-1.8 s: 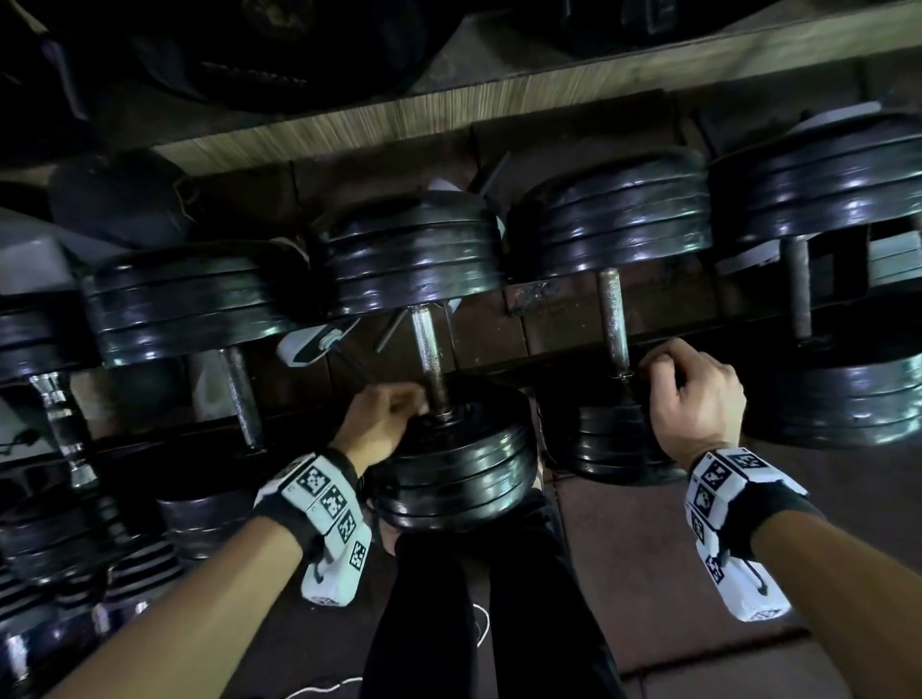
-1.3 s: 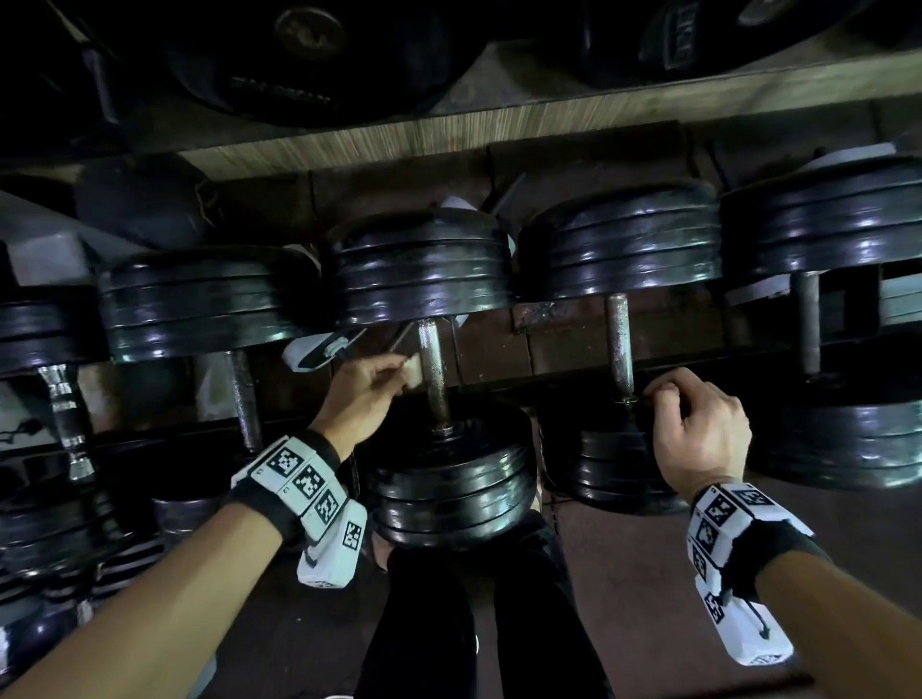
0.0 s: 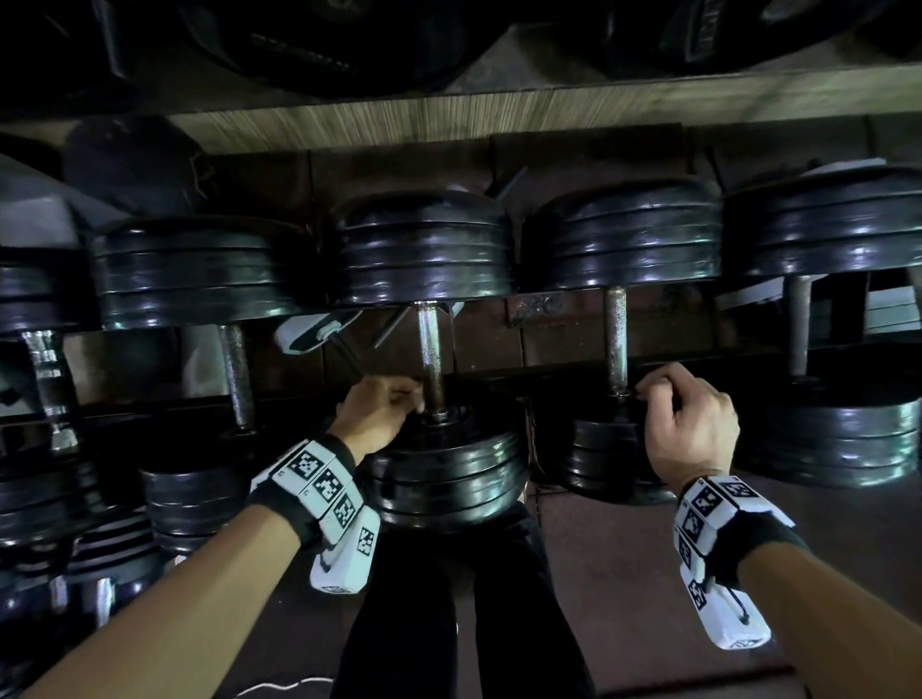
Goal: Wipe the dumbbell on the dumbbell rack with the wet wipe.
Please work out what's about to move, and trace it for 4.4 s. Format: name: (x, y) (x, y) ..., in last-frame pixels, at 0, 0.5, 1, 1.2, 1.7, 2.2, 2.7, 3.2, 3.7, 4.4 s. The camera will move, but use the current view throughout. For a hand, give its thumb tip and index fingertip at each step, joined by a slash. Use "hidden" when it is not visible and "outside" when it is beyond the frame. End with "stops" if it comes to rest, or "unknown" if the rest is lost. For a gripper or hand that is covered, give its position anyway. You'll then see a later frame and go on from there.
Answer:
small white wet wipe: (419, 401) (412, 348) (409, 328) (413, 363) (451, 412) (606, 376) (644, 354) (636, 362) (658, 371) (640, 382)
left hand: (428, 393)/(426, 409) (415, 357)/(421, 373) (409, 323)/(419, 317) (415, 367)/(424, 371) (448, 412)/(458, 398) (535, 392)/(528, 398) (516, 419)/(497, 433) (505, 414)/(491, 430) (499, 408)/(487, 423) (497, 407)/(485, 428)
right hand: (667, 382)/(643, 389) (668, 383)/(644, 388) (669, 382)/(643, 389) (670, 382)/(644, 387) (619, 386)/(605, 386) (610, 388)/(625, 386) (646, 368)/(667, 381) (645, 370)/(650, 381) (670, 372)/(662, 370) (634, 387)/(643, 396)

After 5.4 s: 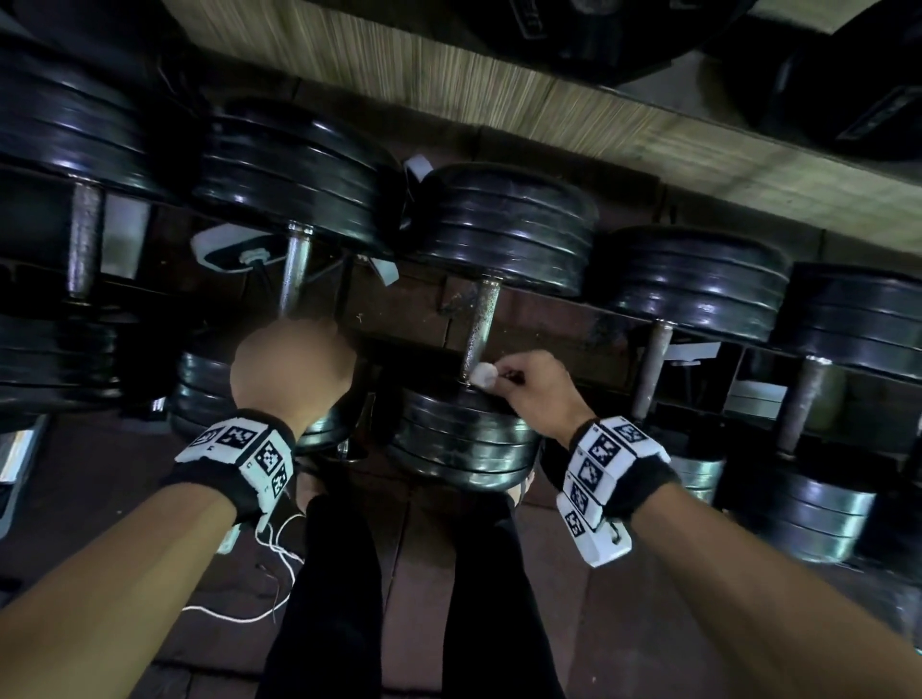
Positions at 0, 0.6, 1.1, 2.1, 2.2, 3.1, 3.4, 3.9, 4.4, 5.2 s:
small white wet wipe: (483, 376) (438, 350) (449, 362) (487, 379) (490, 361) (507, 298) (502, 292) (461, 329) (494, 295) (477, 336)
left hand: (349, 350)/(329, 358) (440, 354)/(433, 352) (455, 366)/(453, 365) (482, 368)/(478, 365) (465, 349)/(463, 357) (440, 349)/(458, 363) (440, 350)/(456, 363) (455, 341)/(465, 325) (469, 290)/(476, 288) (470, 341)/(460, 326)
right hand: (476, 376)/(483, 391) (519, 375)/(506, 374) (528, 385)/(511, 382) (485, 384)/(485, 378) (496, 363)/(501, 365) (506, 299)/(494, 303) (505, 305)/(500, 287) (469, 341)/(466, 337) (486, 352)/(480, 365) (490, 331)/(492, 317)

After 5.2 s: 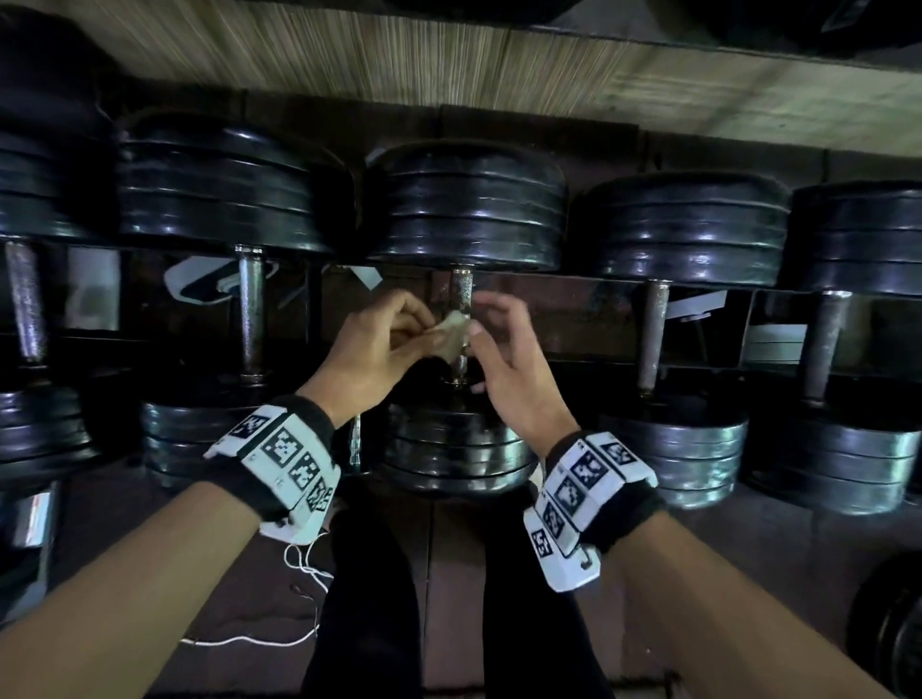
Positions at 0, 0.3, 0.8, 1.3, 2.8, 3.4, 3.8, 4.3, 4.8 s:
small white wet wipe: (452, 333) (460, 323) (480, 290) (483, 291) (479, 324) (482, 354) (482, 359) (481, 344) (485, 335)
left hand: (446, 339)/(432, 325) (379, 349)/(369, 331) (268, 358)/(266, 364) (265, 359)/(265, 368) stops
right hand: (465, 325)/(465, 310) (483, 314)/(484, 317) (484, 290)/(476, 295) (484, 302)/(476, 307) (476, 336)/(466, 331) (480, 354)/(475, 356) (478, 355)/(471, 358) (485, 332)/(477, 335) (494, 324)/(489, 318)

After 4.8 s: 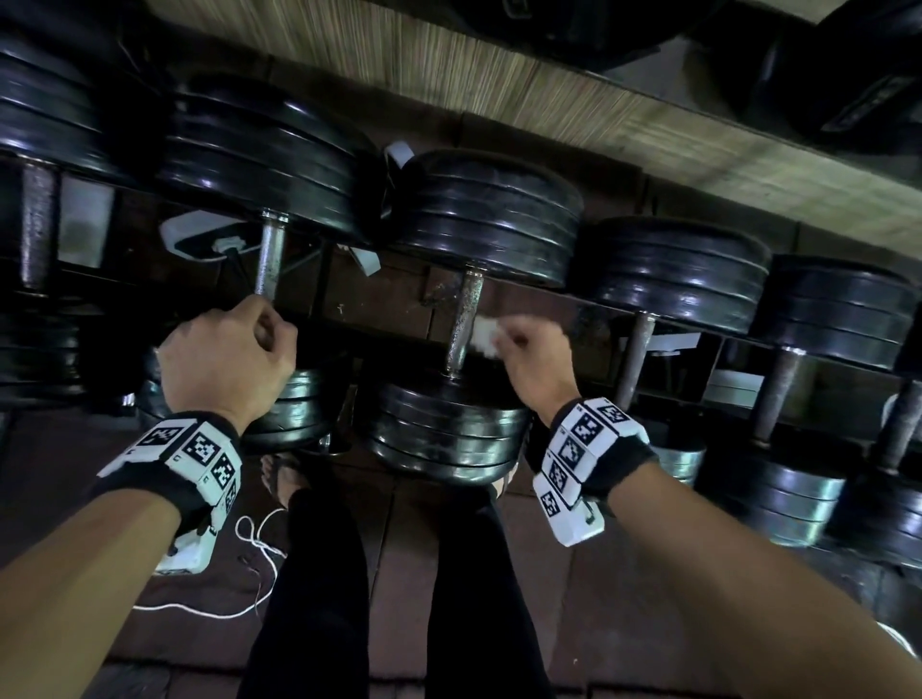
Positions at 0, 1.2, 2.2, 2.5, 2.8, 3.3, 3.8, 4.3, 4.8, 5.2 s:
small white wet wipe: (486, 336) (461, 368) (457, 303) (442, 327) (441, 325) (440, 338) (441, 330) (467, 319) (477, 293) (471, 307)
left hand: (277, 325)/(272, 334) (458, 357)/(462, 342) (446, 303)/(451, 322) (443, 326)/(448, 338) (445, 345)/(446, 336) (442, 334)/(439, 350) (444, 332)/(438, 346) (443, 332)/(448, 337) (460, 294)/(471, 288) (445, 306)/(459, 303)
right hand: (496, 327)/(492, 321) (464, 366)/(463, 353) (646, 385)/(641, 392) stops

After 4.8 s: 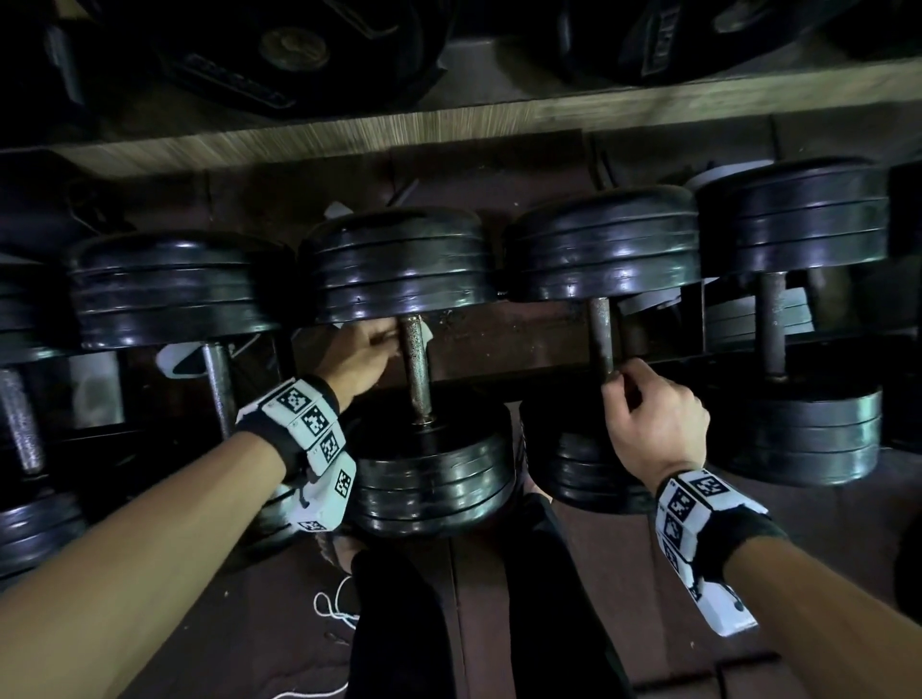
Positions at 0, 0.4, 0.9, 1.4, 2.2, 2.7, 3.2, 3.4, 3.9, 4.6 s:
small white wet wipe: (422, 333) (423, 347) (398, 387) (401, 403) (401, 407) (582, 399) (625, 461) (643, 457) (662, 377) (620, 386)
left hand: (405, 340)/(415, 330) (397, 356)/(411, 347) (403, 390)/(405, 386) (405, 403)/(410, 392) (403, 415)/(404, 402) (583, 409)/(579, 394) (625, 477)/(617, 451) (638, 469)/(629, 448) (508, 412)/(514, 401) (488, 405)/(472, 425)
right hand: (614, 377)/(615, 385) (611, 379)/(611, 383) (612, 376)/(613, 386) (612, 378)/(615, 384) (607, 381)/(611, 388) (590, 394)/(596, 381) (629, 473)/(616, 452) (645, 468)/(631, 456) (667, 382)/(662, 383) (619, 392)/(618, 393)

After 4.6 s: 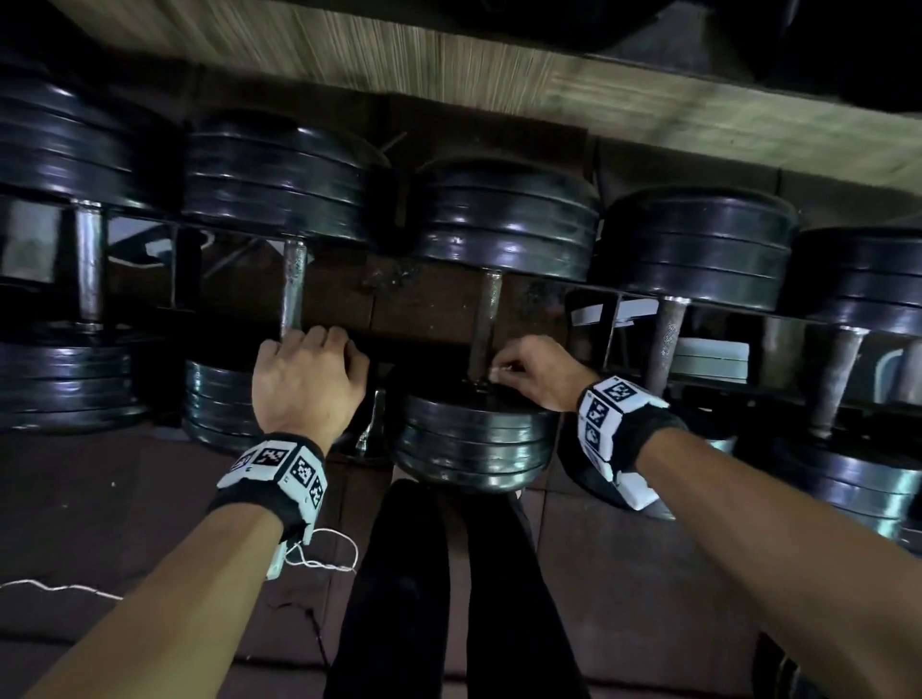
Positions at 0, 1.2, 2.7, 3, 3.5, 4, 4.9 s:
small white wet wipe: (497, 372) (484, 377) (490, 380) (515, 325) (505, 296) (496, 283) (466, 294)
left hand: (346, 348)/(329, 365) (481, 375)/(476, 363) (495, 377)/(478, 358) (454, 347)/(451, 343) (434, 347)/(448, 346) (438, 343)/(450, 345) (472, 286)/(476, 293)
right hand: (493, 376)/(495, 379) (475, 380)/(470, 386) (498, 383)/(491, 376) (524, 332)/(528, 332) (499, 291)/(495, 294) (492, 301)/(483, 300) (512, 341)/(502, 349)

